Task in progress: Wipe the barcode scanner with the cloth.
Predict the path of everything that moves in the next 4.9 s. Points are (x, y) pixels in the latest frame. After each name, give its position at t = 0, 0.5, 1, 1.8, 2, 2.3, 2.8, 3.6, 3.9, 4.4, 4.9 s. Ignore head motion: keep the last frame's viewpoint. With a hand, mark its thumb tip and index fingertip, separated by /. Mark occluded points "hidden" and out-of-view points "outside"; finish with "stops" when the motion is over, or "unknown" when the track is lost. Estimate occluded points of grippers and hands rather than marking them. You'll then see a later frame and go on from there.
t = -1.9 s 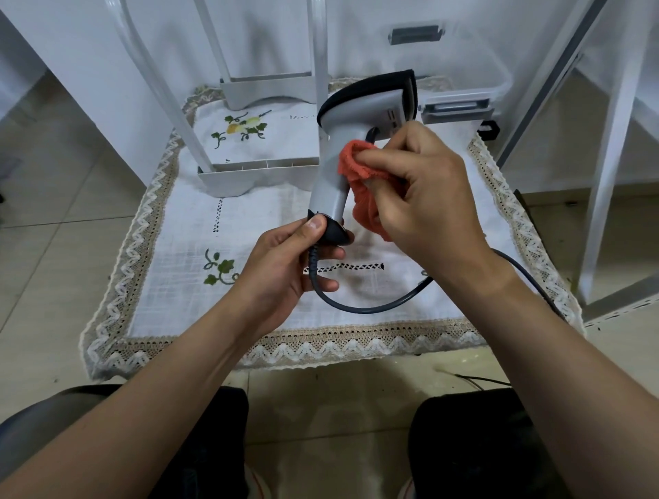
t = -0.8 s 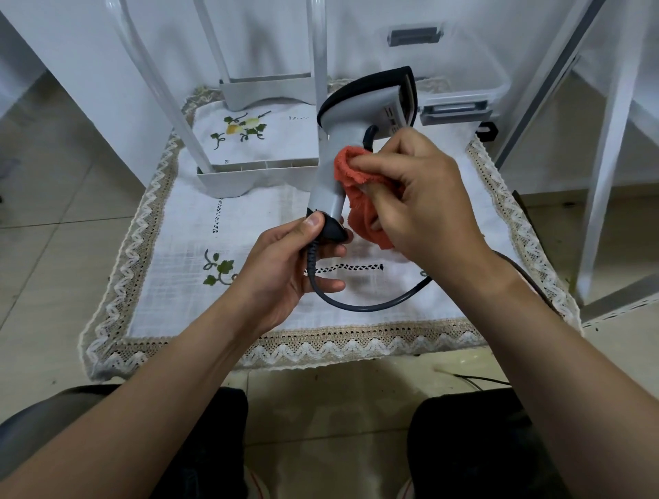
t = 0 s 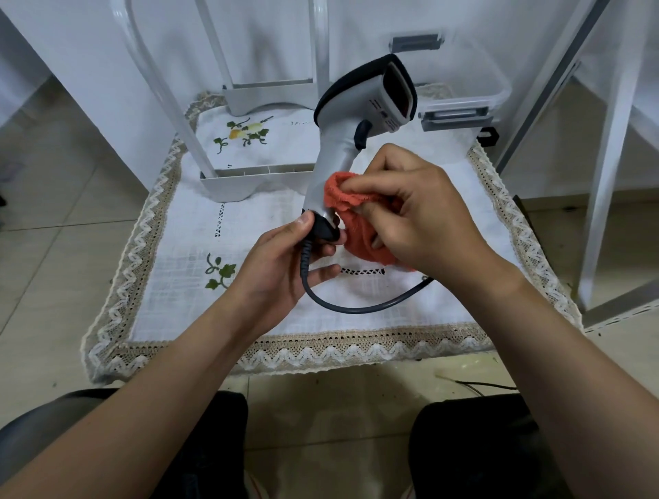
gray corded barcode scanner: (341, 142) (354, 151) (362, 154) (359, 142) (355, 141) (353, 146) (353, 138) (353, 138) (349, 140) (358, 149) (360, 141)
red-orange cloth: (353, 214) (382, 179) (387, 180) (378, 189) (373, 192) (366, 202) (360, 201) (354, 208) (347, 216) (400, 164) (368, 178)
left hand: (313, 214)/(337, 227) (319, 223)/(342, 236) (330, 229)/(349, 241) (333, 221)/(353, 234) (330, 221)/(349, 233) (327, 220)/(348, 233) (322, 216)/(344, 229) (321, 215)/(341, 227) (322, 216)/(341, 228) (329, 225)/(350, 238) (331, 226)/(352, 239)
right hand: (356, 202)/(336, 192) (396, 163)/(382, 140) (399, 162)/(385, 143) (391, 166)/(377, 153) (382, 175)/(368, 164) (373, 184)/(360, 173) (366, 193)/(347, 185) (365, 205)/(341, 198) (362, 209)/(339, 204) (411, 149)/(396, 134) (383, 175)/(364, 164)

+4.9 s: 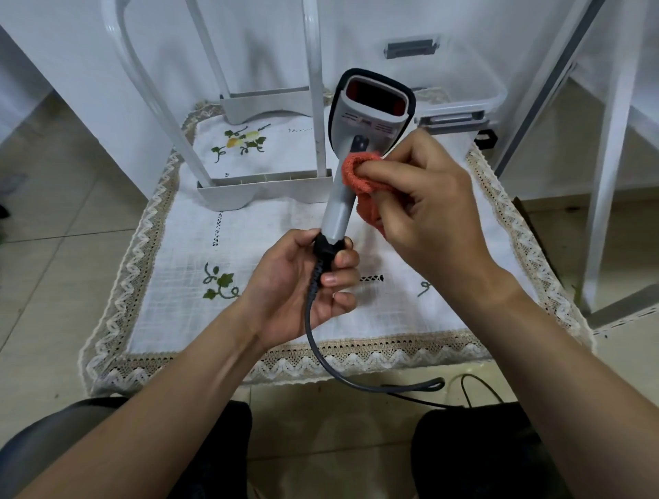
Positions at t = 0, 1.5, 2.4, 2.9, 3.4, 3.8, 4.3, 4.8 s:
gray corded barcode scanner: (354, 148) (352, 161) (381, 163) (368, 159) (383, 167) (391, 164) (386, 160) (369, 145)
red-orange cloth: (364, 185) (347, 197) (400, 194) (327, 191) (310, 192) (334, 180) (346, 179) (409, 177)
left hand: (327, 234)/(349, 247) (327, 230)/(348, 245) (347, 246)/(368, 261) (345, 253)/(363, 269) (349, 263)/(367, 285) (335, 226)/(381, 264) (355, 253)/(363, 250) (340, 238)/(346, 230)
right hand: (378, 182)/(359, 172) (358, 203)/(342, 197) (430, 147)/(400, 154) (428, 120)/(370, 143) (419, 143)/(366, 129) (407, 140)/(387, 133) (403, 139)/(388, 141) (428, 129)/(426, 131)

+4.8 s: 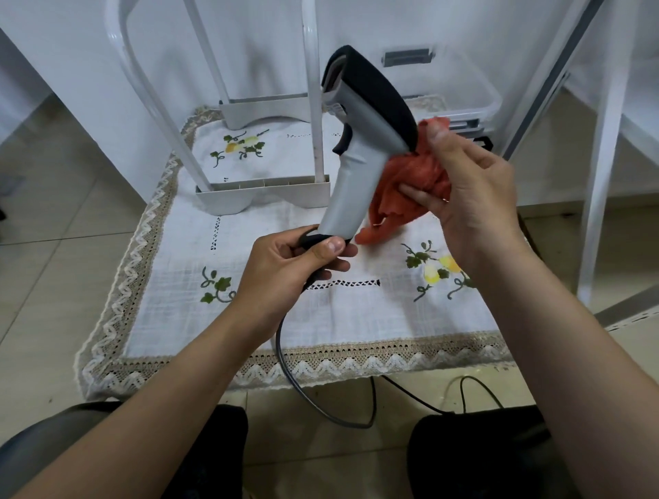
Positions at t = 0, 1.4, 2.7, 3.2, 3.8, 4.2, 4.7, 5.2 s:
gray corded barcode scanner: (366, 152) (363, 167) (360, 161) (361, 163) (360, 158) (358, 156) (359, 152) (361, 158)
red-orange cloth: (405, 183) (384, 189) (379, 201) (369, 212) (371, 205) (359, 219) (359, 223) (397, 176)
left hand: (337, 243)/(343, 235) (342, 250)/(345, 251) (338, 247)/(342, 246) (337, 243)/(340, 242) (338, 241)/(341, 240) (337, 240)/(339, 237) (336, 238)/(338, 234) (338, 248)/(344, 246)
right hand: (423, 137)/(422, 139) (380, 174)/(371, 166) (372, 186)/(363, 172) (363, 203)/(353, 189) (368, 196)/(358, 177) (355, 215)/(342, 201) (356, 218)/(340, 204) (400, 163)/(391, 151)

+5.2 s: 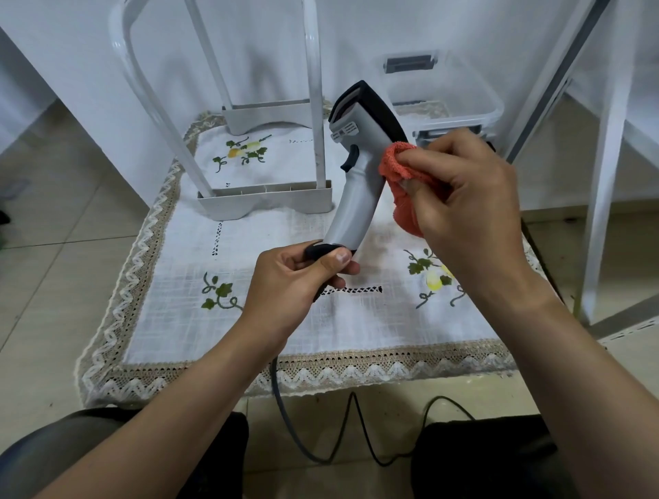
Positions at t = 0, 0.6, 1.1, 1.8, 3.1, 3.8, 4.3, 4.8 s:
gray corded barcode scanner: (364, 165) (364, 164) (360, 167) (365, 164) (374, 166) (381, 171) (379, 158) (381, 174)
red-orange cloth: (399, 183) (391, 188) (376, 208) (373, 227) (418, 201) (383, 217) (393, 219) (406, 196)
left hand: (340, 254)/(346, 253) (342, 255)/(348, 253) (339, 250)/(345, 250) (343, 247)/(349, 245) (353, 243)/(358, 248) (357, 251)/(362, 252) (354, 243)/(359, 244) (363, 254)/(369, 255)
right hand: (403, 170)/(393, 158) (391, 175)/(385, 161) (383, 188)/(372, 177) (377, 218)/(359, 203) (423, 179)/(418, 156) (389, 205)/(374, 189) (409, 193)/(395, 176) (418, 181)/(404, 165)

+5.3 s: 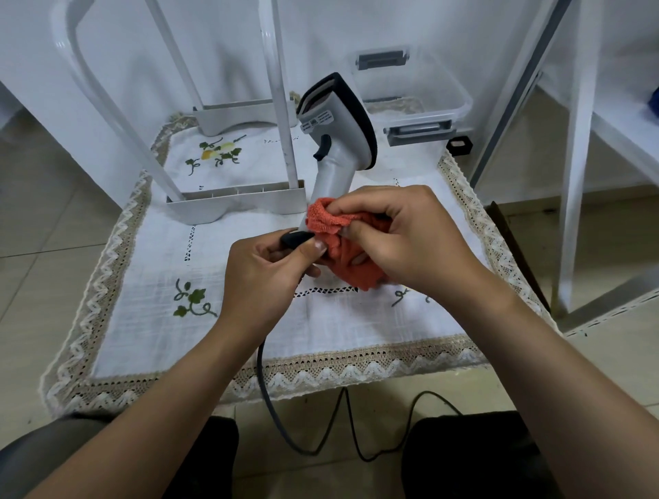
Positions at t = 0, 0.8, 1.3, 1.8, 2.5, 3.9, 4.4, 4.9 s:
gray corded barcode scanner: (338, 159) (346, 140) (379, 167) (391, 178) (383, 173) (336, 160) (327, 163) (335, 162)
red-orange cloth: (342, 242) (388, 193) (325, 213) (336, 216) (365, 261) (371, 179) (358, 198) (368, 194)
left hand: (317, 241)/(325, 243) (318, 235)/(344, 247) (335, 247)/(364, 271) (348, 255)/(355, 264) (359, 259)/(352, 259) (330, 235)/(321, 249) (326, 233)/(317, 243) (328, 234)/(319, 244)
right hand: (347, 222)/(328, 209) (413, 165)/(404, 149) (375, 192)/(360, 177) (397, 204)/(375, 186) (395, 199)/(374, 187) (375, 172)/(366, 151) (367, 184)/(356, 163) (373, 177)/(359, 158)

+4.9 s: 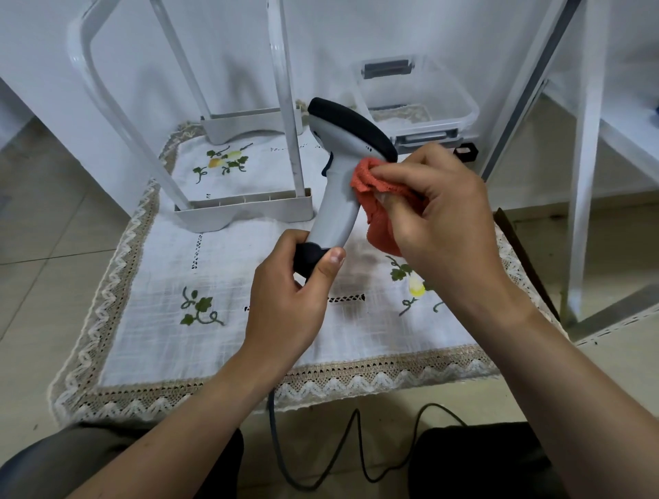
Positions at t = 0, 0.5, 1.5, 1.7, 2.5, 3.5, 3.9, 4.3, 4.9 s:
gray corded barcode scanner: (343, 173) (337, 173) (335, 170) (336, 170) (345, 178) (348, 184) (362, 191) (359, 194) (350, 193)
red-orange cloth: (376, 204) (369, 208) (365, 216) (363, 216) (361, 243) (396, 210) (392, 203) (389, 208) (377, 222)
left hand: (336, 244)/(326, 253) (333, 244)/(326, 257) (329, 238)/(325, 258) (332, 237)/(330, 258) (326, 233)/(336, 260) (326, 232)/(342, 257) (333, 232)/(358, 264) (336, 237)/(357, 266) (330, 233)/(351, 262)
right hand: (380, 187)/(367, 168) (377, 191)/(365, 170) (363, 202)/(352, 188) (368, 202)/(355, 185) (362, 219)/(346, 205) (398, 182)/(389, 161) (394, 182)/(384, 166) (392, 184)/(382, 166) (378, 199)/(367, 178)

